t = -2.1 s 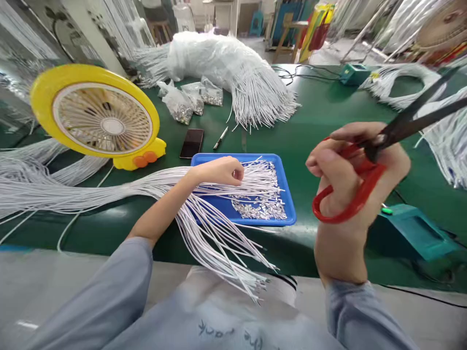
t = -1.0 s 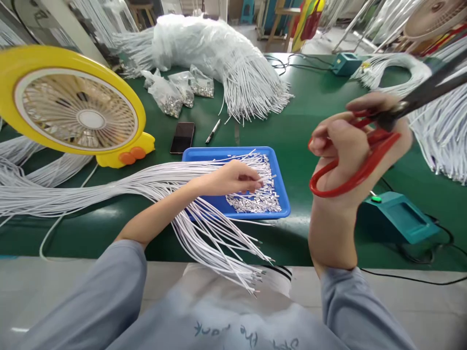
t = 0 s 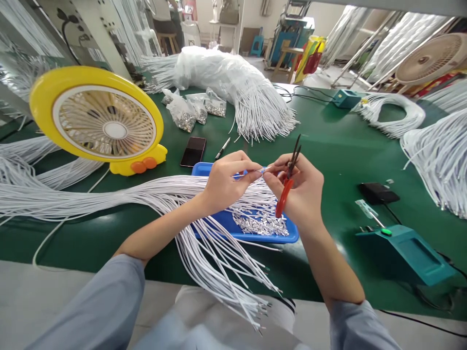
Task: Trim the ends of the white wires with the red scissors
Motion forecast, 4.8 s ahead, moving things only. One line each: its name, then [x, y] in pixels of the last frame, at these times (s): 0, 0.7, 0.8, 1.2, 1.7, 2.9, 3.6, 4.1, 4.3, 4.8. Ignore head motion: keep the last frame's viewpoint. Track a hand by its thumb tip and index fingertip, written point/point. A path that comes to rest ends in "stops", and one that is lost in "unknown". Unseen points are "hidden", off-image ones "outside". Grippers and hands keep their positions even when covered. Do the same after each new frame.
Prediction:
red-handled scissors: [289, 177] [278, 177] [282, 176] [302, 171] [296, 175] [274, 173] [269, 175] [270, 177] [270, 173] [298, 168]
white wire: [260, 171] [254, 161] [254, 160] [261, 169] [262, 173] [253, 160] [250, 163] [252, 165] [252, 160] [263, 173]
left hand: [263, 172]/[264, 173] [257, 163]/[260, 169] [256, 161]/[260, 167] [265, 173]/[263, 177] [272, 178]/[265, 181] [250, 160]/[257, 166] [253, 164]/[263, 171] [254, 165]/[257, 178] [254, 159]/[255, 169] [262, 175]/[266, 182]
right hand: [261, 176]/[274, 166] [259, 176]/[261, 159] [262, 172]/[264, 158] [272, 168]/[282, 151] [267, 173]/[277, 155] [261, 176]/[262, 156] [258, 179]/[255, 162] [258, 179]/[253, 164] [262, 176]/[258, 164] [267, 169]/[275, 155]

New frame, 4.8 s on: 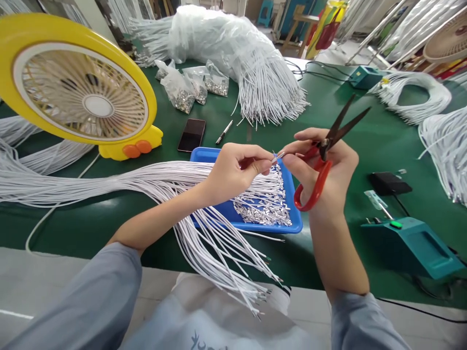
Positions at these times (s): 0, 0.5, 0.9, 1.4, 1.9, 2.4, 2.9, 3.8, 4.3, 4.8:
red-handled scissors: [321, 154] [316, 159] [327, 158] [320, 159] [308, 181] [303, 210] [329, 154] [409, 149] [336, 167] [331, 169]
white wire: [274, 159] [274, 164] [275, 162] [276, 162] [282, 191] [287, 250] hidden hidden hidden hidden
white wire: hidden hidden hidden hidden hidden hidden hidden [281, 217] [278, 159] [281, 164]
left hand: [273, 162]/[277, 170] [285, 164]/[279, 175] [286, 171]/[272, 166] [281, 167]/[275, 170] [283, 195]/[282, 195] [289, 260]/[280, 251] [284, 277]/[273, 267] [287, 225]/[278, 224] [285, 168]/[277, 172] [287, 173]/[277, 174]
right hand: [280, 155]/[291, 138] [278, 158]/[290, 142] [289, 152]/[300, 141] [277, 166]/[291, 144] [289, 176]/[296, 166] [291, 203]/[294, 197] [297, 149]/[308, 140] [353, 139]/[377, 130] [288, 163]/[308, 147] [282, 166]/[310, 148]

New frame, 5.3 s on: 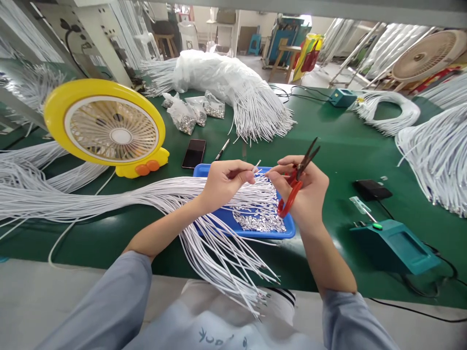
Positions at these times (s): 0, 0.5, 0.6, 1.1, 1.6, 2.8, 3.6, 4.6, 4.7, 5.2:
red-handled scissors: [296, 178] [278, 176] [279, 175] [290, 168] [278, 174] [265, 184] [295, 181] [292, 182] stops
white wire: [255, 168] [257, 168] [258, 170] [253, 164] [251, 163] [247, 173] [261, 177] stops
left hand: [257, 172]/[259, 175] [259, 172]/[258, 174] [258, 171]/[262, 174] [255, 169]/[254, 172] [254, 170]/[249, 170] [263, 181]/[259, 177] [266, 182]/[260, 180] stops
right hand: [266, 175]/[277, 164] [256, 177]/[261, 154] [257, 178]/[262, 154] [268, 170]/[274, 150] [254, 179]/[264, 156] [251, 186]/[251, 171] [265, 177]/[272, 164] stops

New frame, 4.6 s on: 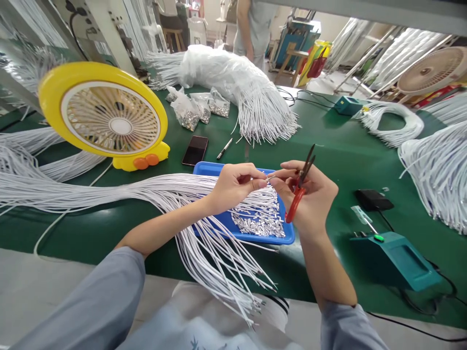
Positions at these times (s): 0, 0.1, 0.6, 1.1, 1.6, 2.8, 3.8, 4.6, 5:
red-handled scissors: [300, 187] [299, 186] [298, 184] [302, 185] [308, 181] [294, 225] [340, 255] [356, 227] [322, 177]
white wire: [268, 179] [268, 178] [266, 178] [269, 181] [266, 178] [279, 228] hidden hidden hidden
white wire: hidden hidden hidden hidden hidden hidden hidden [265, 199] [273, 180]
left hand: [272, 184]/[268, 184] [271, 183]/[266, 183] [271, 182]/[266, 183] [268, 181]/[269, 187] [271, 182]/[263, 181] [282, 235]/[281, 237] [219, 205]/[217, 208] [270, 204]/[263, 208] [272, 187]/[274, 188]
right hand: [268, 182]/[279, 166] [267, 182]/[279, 166] [268, 181]/[279, 166] [275, 185]/[285, 172] [281, 173]/[286, 166] [282, 221]/[285, 215] [319, 248]/[332, 239] [330, 216]/[350, 206] [291, 174]/[305, 158]

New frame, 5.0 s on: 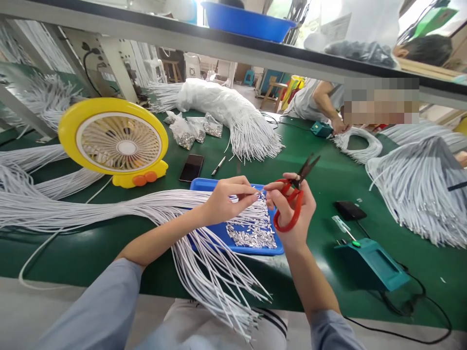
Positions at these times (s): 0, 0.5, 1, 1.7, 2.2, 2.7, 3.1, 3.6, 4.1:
red-handled scissors: [295, 190] [280, 186] [279, 187] [263, 190] [261, 192] [261, 193] [281, 189] [274, 195] [280, 194]
white wire: [260, 193] [257, 190] [251, 179] [249, 178] [249, 182] [248, 183] [252, 178] [257, 191] [257, 190]
left hand: [260, 198]/[262, 199] [258, 193]/[257, 194] [253, 182]/[254, 188] [249, 182]/[252, 182] [251, 185]/[256, 185] [250, 184]/[255, 186] [251, 182]/[253, 184] [261, 195]/[255, 194] [263, 193]/[256, 197]
right hand: [273, 188]/[283, 175] [258, 191]/[270, 175] [263, 184]/[270, 173] [253, 196]/[254, 181] [254, 198]/[252, 183] [253, 197]/[250, 183] [264, 185]/[271, 176] [256, 195]/[265, 181] [258, 193]/[268, 181]

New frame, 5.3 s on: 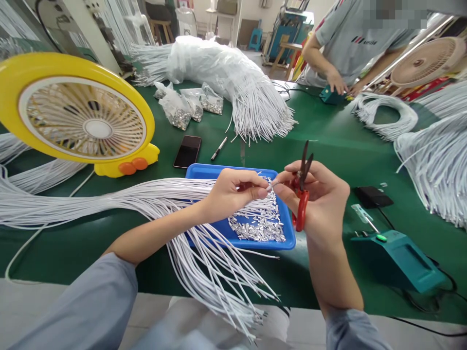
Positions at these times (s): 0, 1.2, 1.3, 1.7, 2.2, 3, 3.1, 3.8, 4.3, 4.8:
red-handled scissors: [302, 190] [305, 184] [304, 179] [298, 181] [303, 192] [341, 175] [354, 173] outside [342, 184] [316, 199]
white wire: hidden hidden hidden hidden hidden hidden hidden hidden [277, 208] [275, 191]
left hand: [275, 192]/[269, 194] [269, 184]/[265, 186] [268, 186]/[267, 188] [269, 188]/[267, 190] [268, 187]/[263, 190] [275, 342]/[274, 334] [284, 329]/[287, 316] [241, 214]/[235, 217] [282, 216]/[281, 219] [274, 199]/[271, 199]
right hand: [270, 187]/[283, 171] [280, 177]/[293, 163] [276, 177]/[290, 163] [267, 186]/[282, 165] [277, 186]/[289, 172] [318, 170]/[329, 163] [325, 162]/[336, 155] [395, 197]/[431, 190] [304, 178]/[327, 166] [276, 194]/[302, 179]

